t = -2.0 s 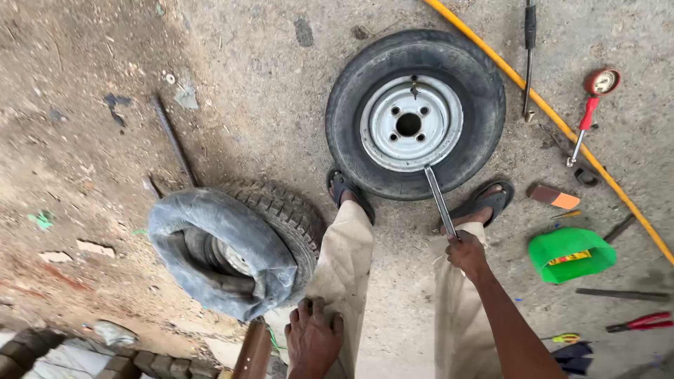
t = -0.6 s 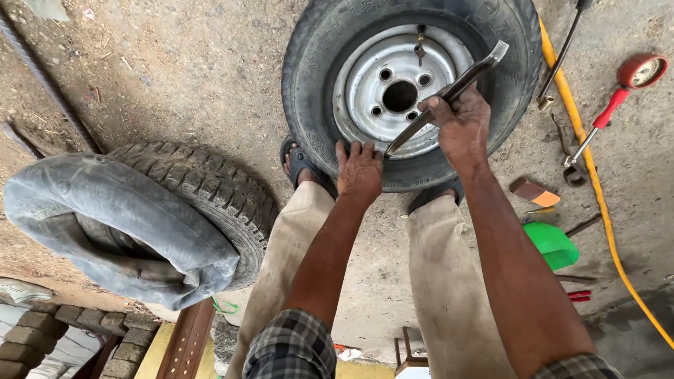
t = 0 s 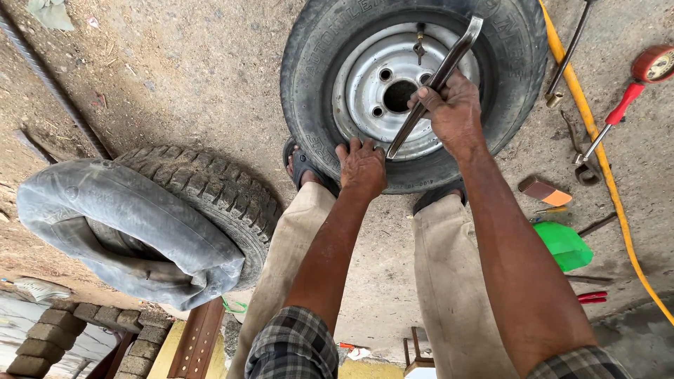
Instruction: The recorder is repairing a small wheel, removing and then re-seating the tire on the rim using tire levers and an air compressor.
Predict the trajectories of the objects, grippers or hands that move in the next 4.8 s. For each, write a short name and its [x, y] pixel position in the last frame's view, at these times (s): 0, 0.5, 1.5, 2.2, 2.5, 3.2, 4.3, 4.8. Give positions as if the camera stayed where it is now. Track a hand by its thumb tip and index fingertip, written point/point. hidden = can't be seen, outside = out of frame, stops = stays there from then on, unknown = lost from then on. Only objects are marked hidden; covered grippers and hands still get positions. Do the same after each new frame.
steel tire lever: [435, 87] [432, 82] [416, 138] [476, 115] [470, 95] [432, 98] [420, 231] [432, 226]
left hand: [375, 177]/[379, 159] [376, 173]/[381, 155] [377, 175]/[382, 165] [377, 177]/[381, 155] [376, 178]/[381, 156] [378, 171]/[384, 154] [255, 364]/[240, 338] outside
right hand: [418, 88]/[421, 86] [415, 89]/[417, 85] [405, 142]/[408, 139] [472, 102]/[475, 107] [463, 85]/[465, 88] [418, 100]/[428, 102] [419, 275]/[430, 248] [432, 261]/[441, 236]

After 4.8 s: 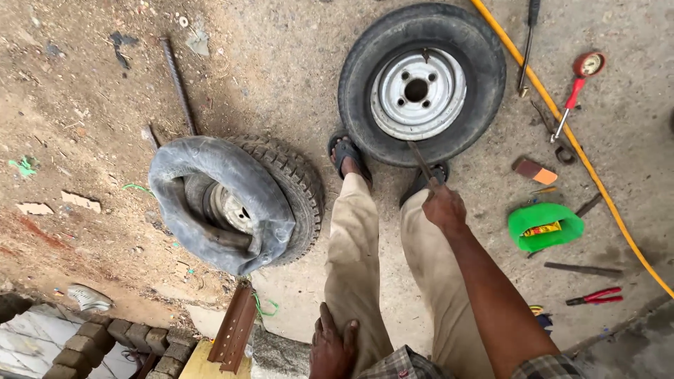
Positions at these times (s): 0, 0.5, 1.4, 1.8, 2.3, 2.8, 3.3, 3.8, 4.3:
steel tire lever: [427, 174] [432, 167] [482, 165] [490, 112] [476, 96] [485, 104] [477, 95] [472, 94] [464, 91]
left hand: [354, 321]/[319, 305] [326, 310]/[292, 292] [357, 255]/[326, 236] [358, 254]/[327, 235] [361, 255]/[335, 239] [362, 251]/[335, 233] [366, 252]/[342, 236] [364, 250]/[341, 235] [371, 251]/[348, 236]
right hand: [429, 195]/[434, 182] [435, 190]/[439, 179] [498, 187]/[501, 173] [499, 125]/[500, 111] [488, 121]/[490, 107] [493, 125]/[494, 108] [481, 109]/[483, 101] [481, 114]/[481, 102] [471, 113]/[476, 102]

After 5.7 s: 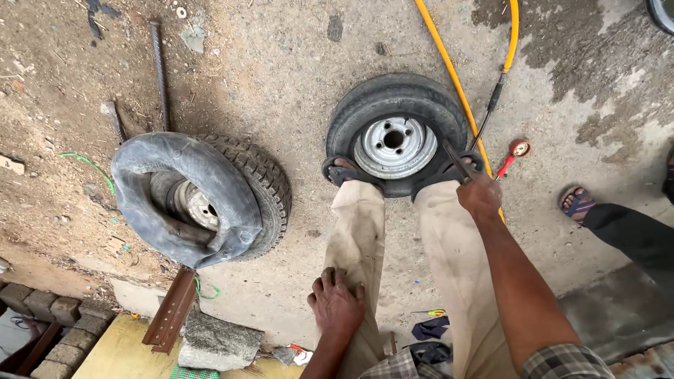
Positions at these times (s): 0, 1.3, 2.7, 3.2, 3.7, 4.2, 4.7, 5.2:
steel tire lever: [459, 164] [400, 157] [330, 163] [342, 146] [310, 131] [308, 146] [409, 115] [445, 153]
left hand: [361, 288]/[341, 271] [357, 294]/[338, 269] [352, 280]/[331, 264] [354, 284]/[334, 266] [340, 290]/[323, 276] [333, 281]/[317, 268] [333, 277]/[314, 264] [353, 289]/[333, 277]
right hand: [467, 183]/[470, 184] [420, 165]/[427, 168] [322, 158]/[324, 156] [322, 144]/[320, 145] [312, 118]/[303, 123] [291, 144]/[296, 144] [415, 107]/[416, 109] [453, 169]/[457, 164]

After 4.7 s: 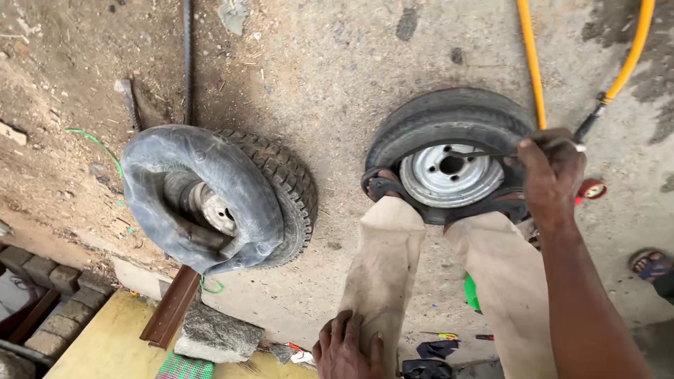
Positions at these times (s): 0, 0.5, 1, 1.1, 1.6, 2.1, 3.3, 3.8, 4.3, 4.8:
steel tire lever: [513, 154] [553, 212] [548, 213] [544, 217] [469, 201] [458, 176] [428, 168] [398, 161] [400, 131] [431, 67]
left hand: [378, 340]/[354, 313] [404, 366]/[378, 342] [441, 376]/[416, 340] [442, 368]/[417, 334] [475, 263]/[460, 247] [503, 246]/[486, 235] [456, 182]/[449, 174] [434, 164]/[409, 150] [417, 145]/[398, 123] [394, 167]/[379, 161]
right hand: [525, 145]/[524, 147] [559, 233]/[570, 231] [553, 238]/[559, 231] [545, 245]/[545, 233] [483, 232]/[488, 232] [473, 193]/[479, 199] [420, 181]/[410, 183] [370, 176]/[363, 177] [384, 139]/[380, 139] [443, 65]/[439, 56]

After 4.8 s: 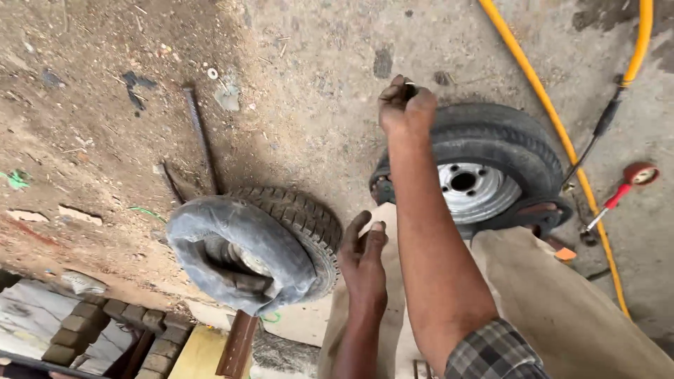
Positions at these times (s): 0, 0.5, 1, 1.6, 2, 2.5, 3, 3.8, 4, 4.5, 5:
steel tire lever: [405, 93] [461, 211] [451, 206] [448, 205] [462, 221] [469, 204] [484, 181] [457, 164] [456, 151] [442, 157] [420, 128]
left hand: [379, 225]/[368, 214] [412, 233]/[401, 222] [455, 190]/[443, 190] [443, 179]/[437, 180] [453, 176]/[448, 179] [497, 215]/[458, 211] [502, 193]/[469, 203] [477, 150]/[446, 157] [472, 149]/[442, 150] [434, 112]/[419, 115] [412, 91]/[404, 96]
right hand: [419, 87]/[410, 81] [455, 266]/[452, 270] [460, 237]/[462, 250] [454, 227]/[457, 235] [478, 237]/[462, 251] [473, 211]/[466, 220] [472, 182]/[461, 168] [437, 154]/[427, 155] [440, 147]/[427, 148] [418, 117]/[404, 118] [534, 207]/[524, 215]

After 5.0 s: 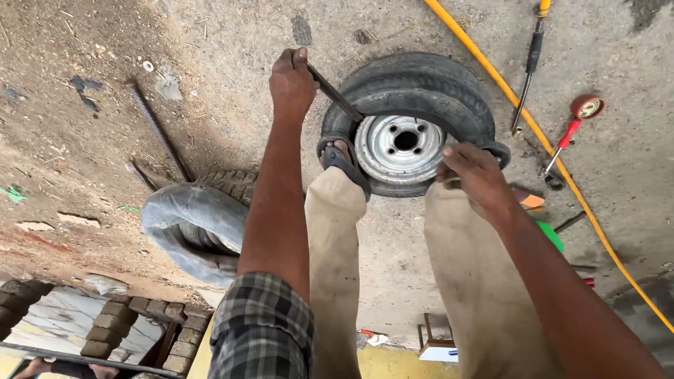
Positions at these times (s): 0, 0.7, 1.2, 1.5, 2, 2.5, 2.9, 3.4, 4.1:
steel tire lever: [327, 88] [354, 123] [317, 139] [314, 122] [312, 109] [378, 36] [467, 250] [461, 209] [437, 176]
left hand: [304, 50]/[305, 58] [336, 110]/[328, 102] [272, 131]/[279, 132] [280, 98]/[286, 102] [283, 81]/[285, 85] [394, 22]/[380, 30] [483, 271]/[471, 264] [470, 304]/[459, 246] [412, 205]/[412, 206]
right hand: [446, 151]/[442, 162] [494, 324]/[506, 309] [496, 331]/[509, 318] [488, 326]/[502, 309] [485, 324]/[498, 305] [479, 310]/[491, 296] [489, 211]/[468, 222] [458, 178]/[458, 180] [450, 157]/[444, 161]

